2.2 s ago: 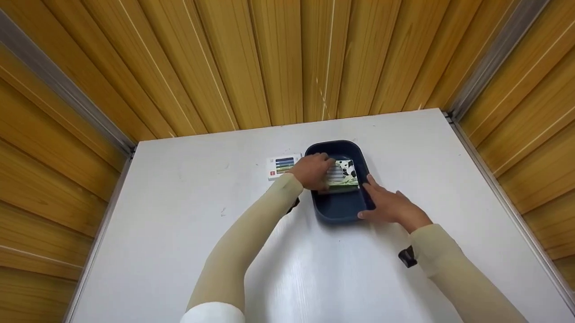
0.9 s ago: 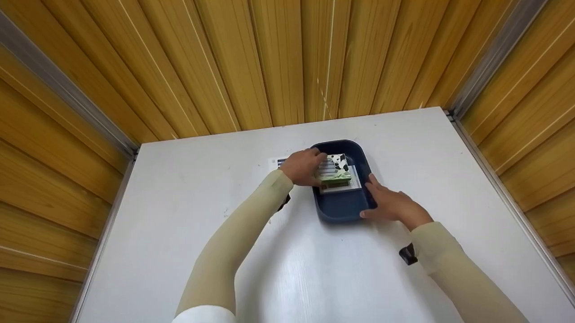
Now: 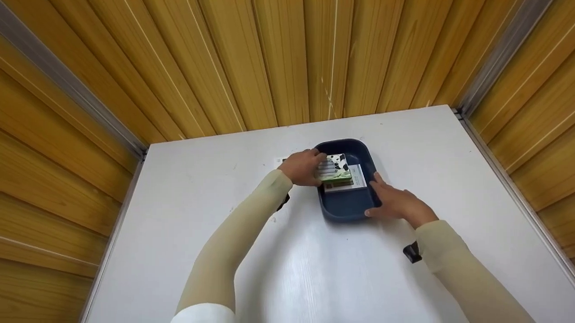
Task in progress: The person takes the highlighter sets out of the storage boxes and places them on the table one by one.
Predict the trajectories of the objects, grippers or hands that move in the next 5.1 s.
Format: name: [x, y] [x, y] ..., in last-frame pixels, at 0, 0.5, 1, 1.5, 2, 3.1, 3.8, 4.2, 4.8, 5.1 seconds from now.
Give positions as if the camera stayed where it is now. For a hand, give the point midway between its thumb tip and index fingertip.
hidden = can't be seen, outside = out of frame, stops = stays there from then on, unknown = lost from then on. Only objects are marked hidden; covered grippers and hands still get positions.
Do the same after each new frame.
green panda-print highlighter box: [328, 170] [325, 169] [323, 168] [321, 168] [320, 168] [316, 167] [314, 167] [312, 169] stops
left hand: [327, 174] [326, 174] [325, 175] [322, 174] [322, 174] [318, 173] [317, 173] [316, 175] stops

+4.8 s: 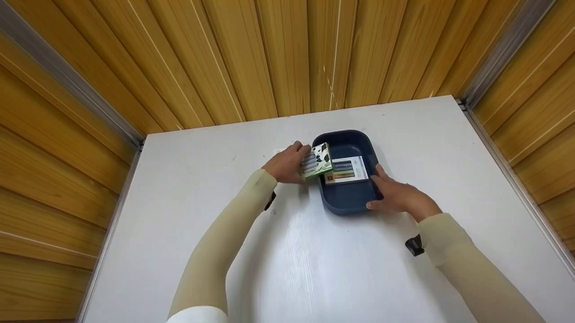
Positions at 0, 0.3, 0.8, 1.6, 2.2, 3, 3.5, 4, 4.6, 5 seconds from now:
green panda-print highlighter box: [311, 162] [310, 163] [308, 164] [305, 167] [303, 170] [300, 174] [298, 175] [296, 176] stops
left hand: [314, 168] [313, 167] [312, 168] [308, 172] [305, 174] [303, 177] [302, 179] stops

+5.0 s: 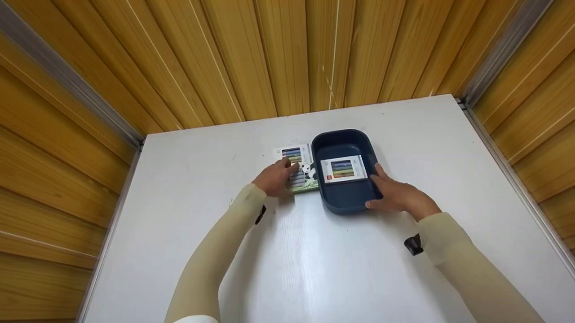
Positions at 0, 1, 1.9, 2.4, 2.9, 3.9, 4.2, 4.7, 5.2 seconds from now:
left hand: [301, 182] [297, 180] [301, 183] [300, 183] [301, 183] [309, 171] [312, 168] [320, 166] [325, 166]

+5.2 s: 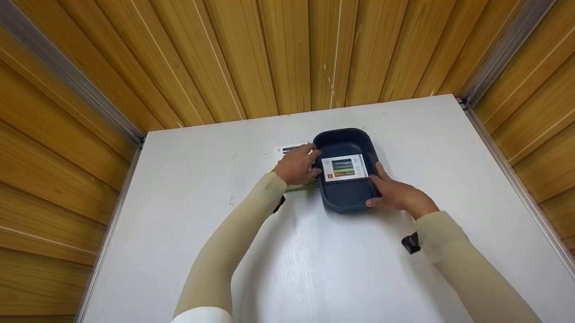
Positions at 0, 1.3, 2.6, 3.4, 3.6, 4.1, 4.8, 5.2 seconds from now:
left hand: [326, 164] [335, 170] [344, 173] stops

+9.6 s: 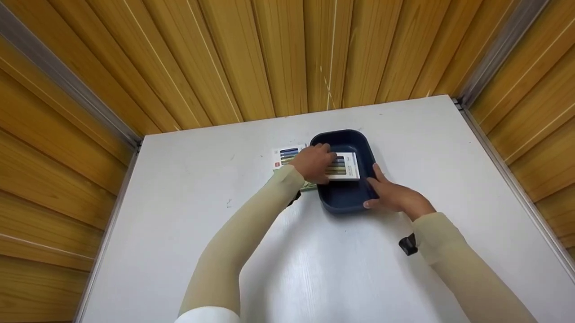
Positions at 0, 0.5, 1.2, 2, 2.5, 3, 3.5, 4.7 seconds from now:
white highlighter box: [335, 166] [332, 166] [328, 166] [324, 167] [320, 168] [317, 167] [314, 168] [306, 172]
left hand: [336, 172] [332, 172] [328, 172] [324, 174] [321, 174] [319, 173] [317, 175] [309, 177]

